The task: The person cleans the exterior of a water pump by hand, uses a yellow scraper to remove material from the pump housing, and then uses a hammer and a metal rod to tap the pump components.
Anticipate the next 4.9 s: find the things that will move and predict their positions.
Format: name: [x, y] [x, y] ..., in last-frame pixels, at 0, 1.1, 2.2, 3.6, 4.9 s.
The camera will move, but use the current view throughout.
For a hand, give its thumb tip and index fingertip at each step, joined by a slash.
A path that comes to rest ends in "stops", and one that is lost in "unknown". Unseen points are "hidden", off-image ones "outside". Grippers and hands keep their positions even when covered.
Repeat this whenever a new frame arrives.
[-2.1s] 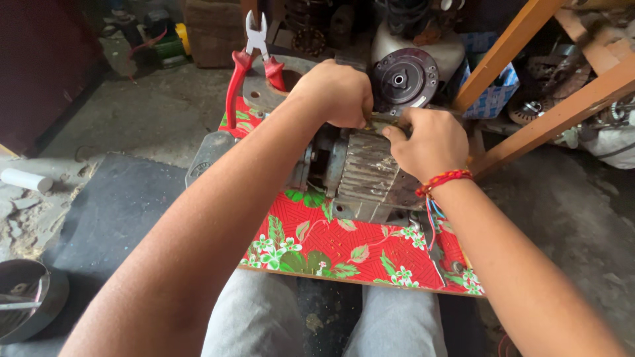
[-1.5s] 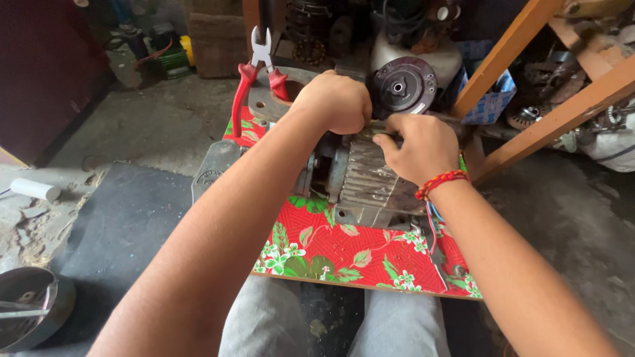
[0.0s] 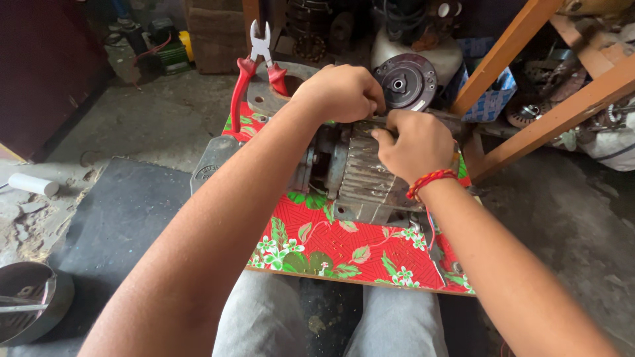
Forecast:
yellow-ended metal scraper blade: [380, 119] [379, 120] hidden [429, 138] [434, 133]
hammer with yellow-brown handle: [471, 243] [471, 243] [471, 243] [471, 243] [476, 189]
left hand: [369, 110]/[377, 108] [370, 105]/[381, 108] [368, 137]/[378, 125] [407, 140]/[409, 130] [393, 135]/[397, 129]
right hand: [375, 130]/[388, 130] [376, 134]/[389, 133] [373, 134]/[382, 125] [419, 148]/[424, 138] [482, 205]/[465, 203]

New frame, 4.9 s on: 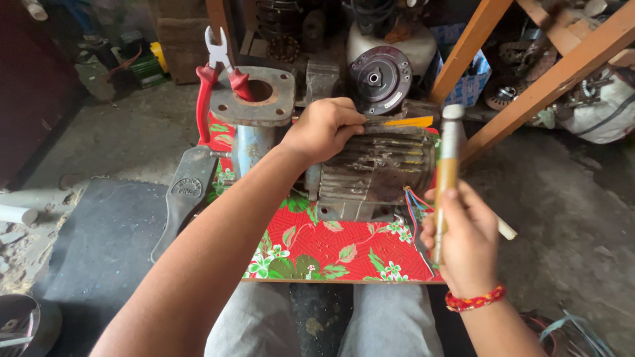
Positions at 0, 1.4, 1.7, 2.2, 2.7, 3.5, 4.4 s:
yellow-ended metal scraper blade: [399, 123] [354, 71] [356, 84] [350, 111] [349, 110] [348, 105] hidden
hammer with yellow-brown handle: [447, 174] [432, 119] [425, 123] [428, 119] [427, 118] [389, 112] [390, 138]
left hand: [359, 129]/[363, 122] [343, 112]/[338, 102] [344, 120]/[339, 110] [340, 127]/[337, 119] [338, 125]/[335, 120] [334, 125]/[331, 117] [335, 124]/[337, 117]
right hand: [451, 189]/[436, 189] [415, 132]/[415, 125] [410, 131]/[408, 128] [409, 130]/[409, 127] [410, 130]/[409, 125] [393, 152]/[405, 102] [401, 174]/[408, 126]

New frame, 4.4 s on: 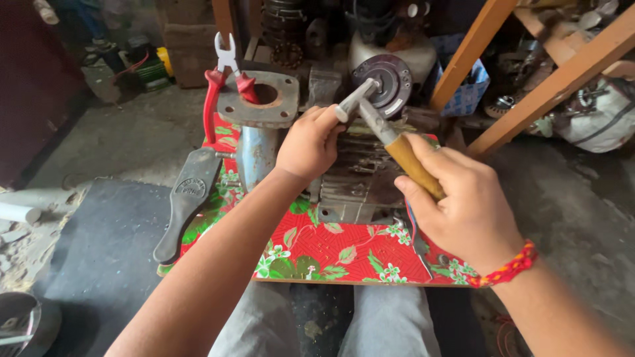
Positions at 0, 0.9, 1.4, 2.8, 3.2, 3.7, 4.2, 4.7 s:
yellow-ended metal scraper blade: hidden [346, 105] [347, 109] hidden [341, 99] [345, 89] [410, 108] [379, 133]
hammer with yellow-brown handle: [393, 141] [416, 130] [402, 131] [388, 147] [406, 162] [461, 199] [407, 224] [407, 224]
left hand: [339, 128]/[341, 121] [336, 125]/[330, 117] [338, 127]/[334, 120] [333, 132]/[345, 124] [340, 124]/[336, 109] [343, 123]/[334, 112] [371, 139]/[387, 118] [316, 109]/[319, 95]
right hand: [404, 176]/[411, 129] [416, 171]/[431, 125] [405, 173]/[414, 124] [398, 184]/[407, 133] [408, 197]/[419, 153] [453, 205]/[449, 200] [413, 146]/[409, 120] [383, 140]/[383, 132]

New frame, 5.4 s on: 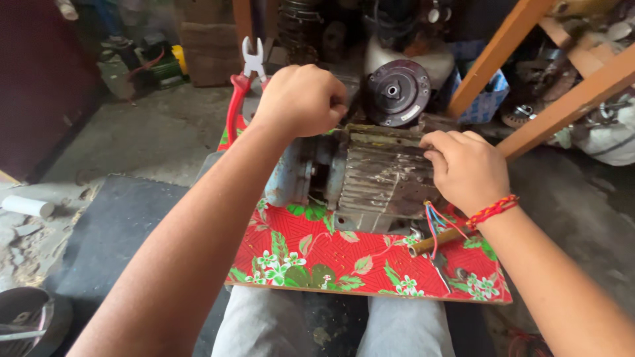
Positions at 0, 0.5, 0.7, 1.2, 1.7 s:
yellow-ended metal scraper blade: [415, 146] [404, 143] [383, 145] [385, 143] [438, 151]
right hand: [425, 154]/[423, 146] [412, 148]/[415, 145] [395, 147]/[400, 144] [396, 145]/[399, 144] [445, 154]/[449, 156]

